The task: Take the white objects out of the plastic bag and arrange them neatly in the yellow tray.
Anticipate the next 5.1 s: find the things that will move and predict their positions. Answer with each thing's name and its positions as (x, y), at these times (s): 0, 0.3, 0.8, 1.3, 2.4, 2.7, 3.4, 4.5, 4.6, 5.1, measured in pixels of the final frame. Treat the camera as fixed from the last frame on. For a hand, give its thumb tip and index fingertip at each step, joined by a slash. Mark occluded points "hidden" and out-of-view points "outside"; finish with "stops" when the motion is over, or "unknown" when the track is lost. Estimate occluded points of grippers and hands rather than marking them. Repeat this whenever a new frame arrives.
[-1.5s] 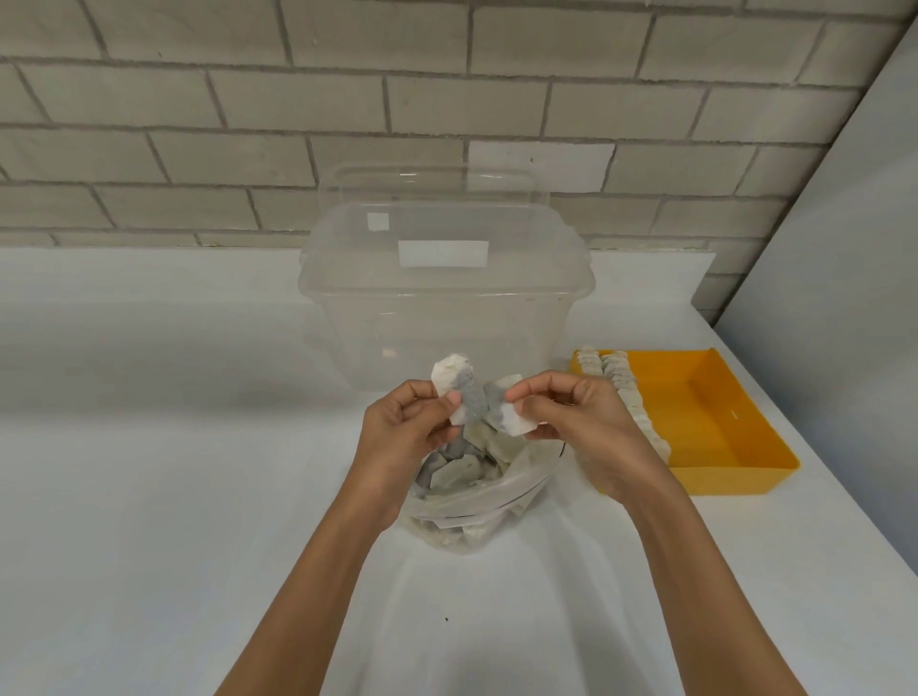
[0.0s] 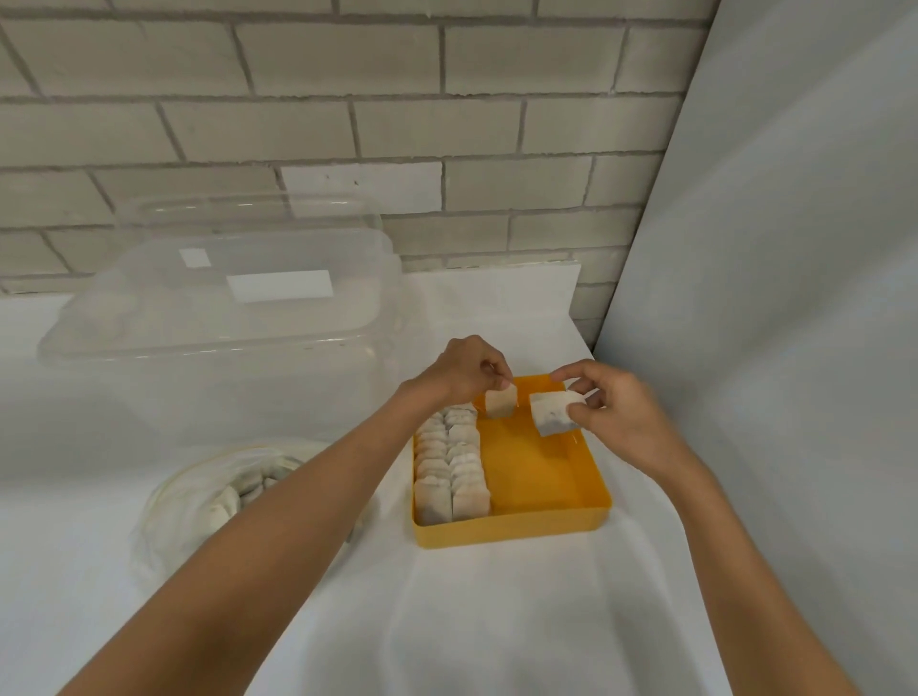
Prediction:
white tea bag: (558, 412) (553, 415) (551, 428) (524, 408) (484, 408) (485, 414) (485, 414) hidden hidden hidden
white tea bag: (549, 410) (546, 412) (532, 420) (501, 416) (444, 405) (457, 397) (500, 389) (491, 415) stops
left hand: (507, 384)/(511, 380) (489, 386)/(494, 384) (487, 364)/(496, 360) (500, 409)/(501, 403) (437, 403)/(436, 401) (450, 394)/(446, 391) (497, 369)/(497, 365) (485, 389)/(494, 375) (485, 389)/(495, 367) (375, 415)/(382, 414)
right hand: (565, 406)/(550, 377) (562, 405)/(547, 376) (559, 412)/(538, 384) (533, 393)/(524, 376) (502, 388)/(495, 389) (491, 371)/(481, 375) (518, 385)/(509, 372) (539, 391)/(529, 376) (537, 391)/(528, 376) (423, 414)/(404, 403)

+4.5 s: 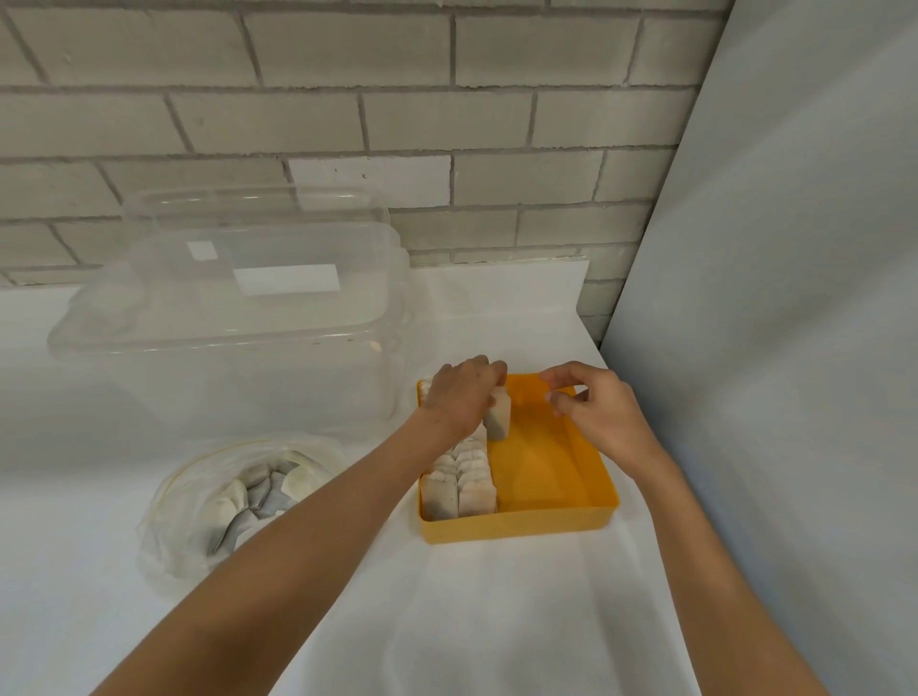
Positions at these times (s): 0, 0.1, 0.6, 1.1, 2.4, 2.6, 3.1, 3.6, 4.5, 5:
white tea bag: hidden hidden hidden hidden (189, 501) (154, 498) (148, 500) (206, 453) (388, 429) (416, 427)
white tea bag: hidden hidden hidden hidden hidden hidden (240, 523) (268, 428) (501, 423) (498, 422)
left hand: (492, 386)/(501, 372) (493, 386)/(503, 364) (383, 410)/(390, 410) (233, 527)/(258, 518) (169, 478)/(175, 477) (159, 474)/(165, 471) (156, 473)/(159, 472) (223, 421)/(227, 415) (394, 404)/(395, 401) (421, 402)/(423, 403)
right hand: (547, 389)/(537, 373) (545, 388)/(536, 372) (431, 410)/(412, 399) (279, 512)/(254, 513) (209, 516)/(212, 509) (255, 516)/(266, 527) (248, 532)/(242, 516) (279, 441)/(277, 439) (522, 426)/(515, 422) (514, 428)/(519, 420)

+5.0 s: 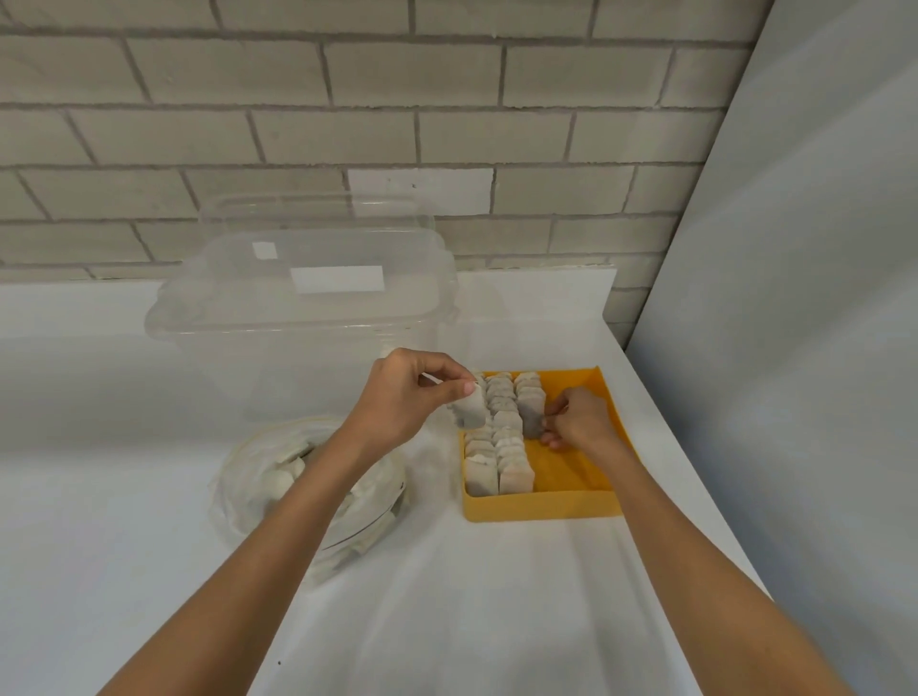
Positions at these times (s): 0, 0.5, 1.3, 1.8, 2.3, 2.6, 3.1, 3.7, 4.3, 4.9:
white tea bag: (470, 405) (544, 425) (535, 425) stops
white tea bag: hidden hidden hidden hidden hidden hidden (306, 454) (336, 433) (408, 369) (549, 387)
white tea bag: hidden hidden hidden hidden hidden hidden hidden (317, 469) (378, 419) (470, 419)
white tea bag: hidden hidden hidden hidden hidden hidden hidden (304, 440) (374, 403) (471, 400)
left hand: (474, 384)/(475, 385) (546, 405)/(547, 408) (531, 400)/(539, 393) (432, 402)/(443, 398) (276, 478)/(292, 465) (297, 482)/(283, 459) (276, 453)/(285, 443) (302, 441)/(316, 434) (362, 399)/(372, 397) (463, 391)/(467, 393)
right hand: (548, 421)/(552, 413) (602, 390)/(597, 377) (588, 399)/(582, 393) (491, 397)/(477, 393) (326, 468)/(305, 471) (324, 478)/(316, 467) (336, 454)/(318, 441) (344, 430)/(342, 429) (397, 358)/(392, 349) (553, 362)/(540, 365)

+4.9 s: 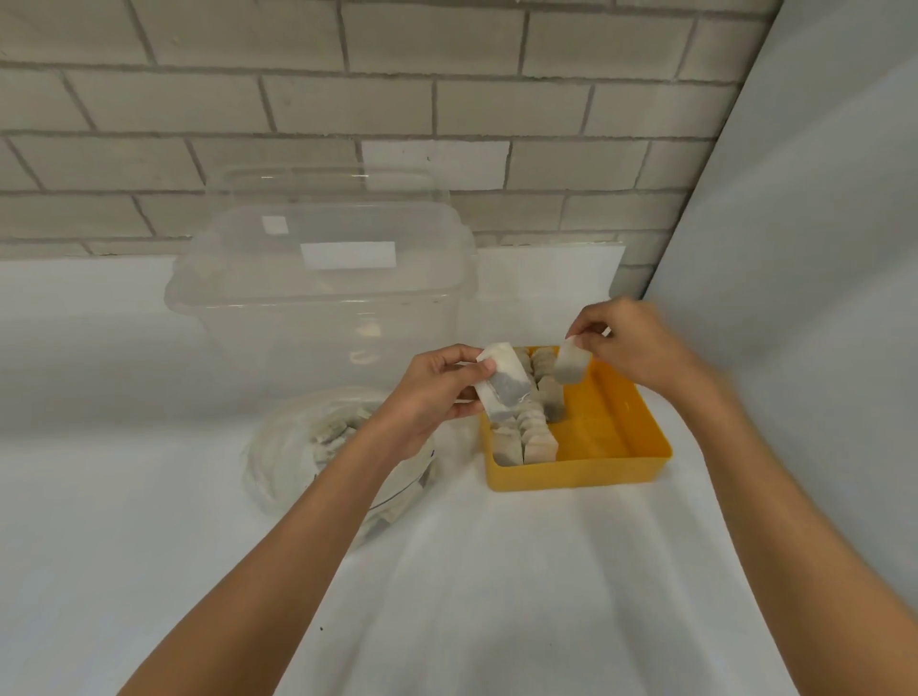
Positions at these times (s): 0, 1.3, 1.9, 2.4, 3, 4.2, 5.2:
white tea bag: (572, 360) hidden (557, 407) hidden hidden hidden hidden
white tea bag: (503, 390) (522, 372) (574, 367) (574, 400) (555, 414) hidden hidden
white tea bag: (503, 372) (514, 363) (514, 373) (519, 367) (525, 376) (561, 424) (558, 419)
left hand: (495, 362)/(500, 364) (511, 356)/(504, 351) (520, 358)/(513, 355) (510, 344)/(526, 343) (516, 352)/(522, 352) (550, 398)/(564, 401) (315, 448)/(335, 448)
right hand: (579, 334)/(566, 338) (528, 377)/(529, 374) (597, 362)/(587, 354) (592, 378)/(576, 380) (564, 389)/(551, 392) (617, 383)/(600, 380) (384, 428)/(369, 429)

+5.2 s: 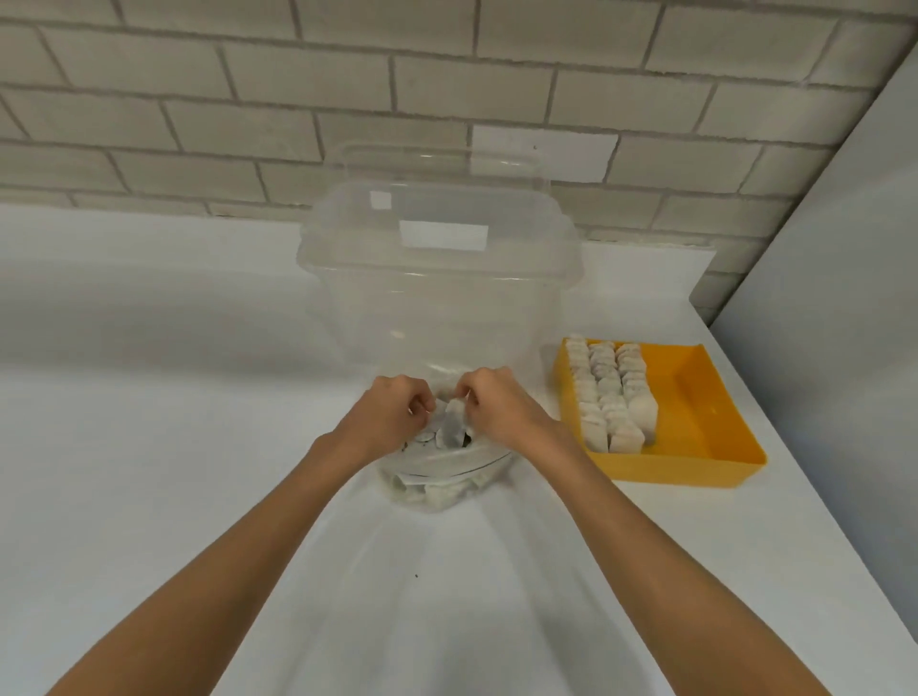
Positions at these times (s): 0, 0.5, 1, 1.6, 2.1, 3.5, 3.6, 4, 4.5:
white tea bag: (452, 425) (439, 403) (412, 383) (400, 385) (409, 391) (560, 346) (584, 354) (632, 375) (669, 401)
white tea bag: hidden hidden hidden (427, 420) (450, 408) (633, 351) (663, 369) (651, 426) (655, 435)
white tea bag: hidden hidden hidden hidden (462, 441) (457, 417) stops
left hand: (413, 413)/(430, 415) (432, 418)/(426, 425) (402, 362)/(406, 364) (383, 357)/(393, 369) (394, 365)/(401, 374) (554, 317)/(561, 320) (580, 325)/(585, 329) (625, 346)/(633, 352) (661, 372)/(660, 378)
right hand: (477, 401)/(460, 402) (454, 409)/(456, 399) (441, 429)/(441, 426) (446, 410)/(425, 406) (451, 410)/(451, 375) (654, 331)/(648, 330) (682, 348)/(679, 351) (670, 405)/(659, 408) (681, 400)/(668, 397)

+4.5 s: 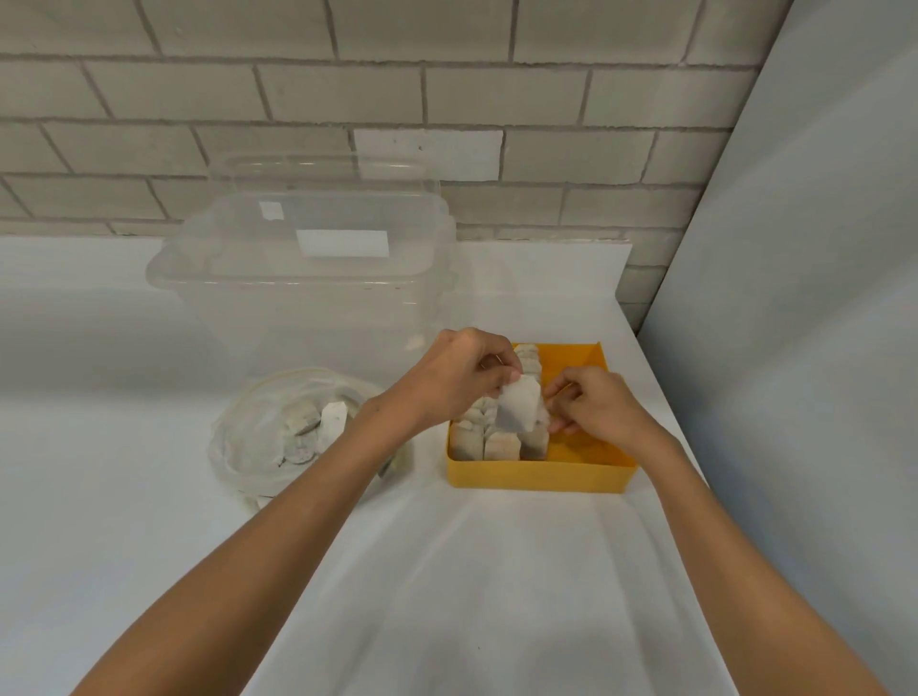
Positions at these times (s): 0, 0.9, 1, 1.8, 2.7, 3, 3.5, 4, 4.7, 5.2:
white tea bag: (519, 403) (538, 435) (536, 436) stops
white tea bag: (331, 426) (331, 426) (331, 426) (329, 430) (279, 395) (266, 398) (262, 397) (255, 399) (323, 351) (418, 353)
white tea bag: hidden hidden hidden hidden hidden hidden hidden hidden (348, 357) (513, 389)
left hand: (512, 372)/(514, 379) (524, 407)/(534, 409) (521, 402)/(532, 404) (308, 422)/(315, 421) (257, 379)/(270, 385) (249, 387)/(250, 381) (241, 375)/(247, 384) (234, 380)/(239, 382) (308, 326)/(319, 329) (398, 337)/(407, 337)
right hand: (563, 401)/(549, 399) (570, 381)/(563, 381) (565, 382)/(556, 381) (349, 411)/(333, 411) (314, 399)/(302, 401) (308, 449)/(298, 445) (305, 439)/(311, 445) (293, 430)/(305, 440) (363, 336)/(354, 331) (533, 358)/(512, 369)

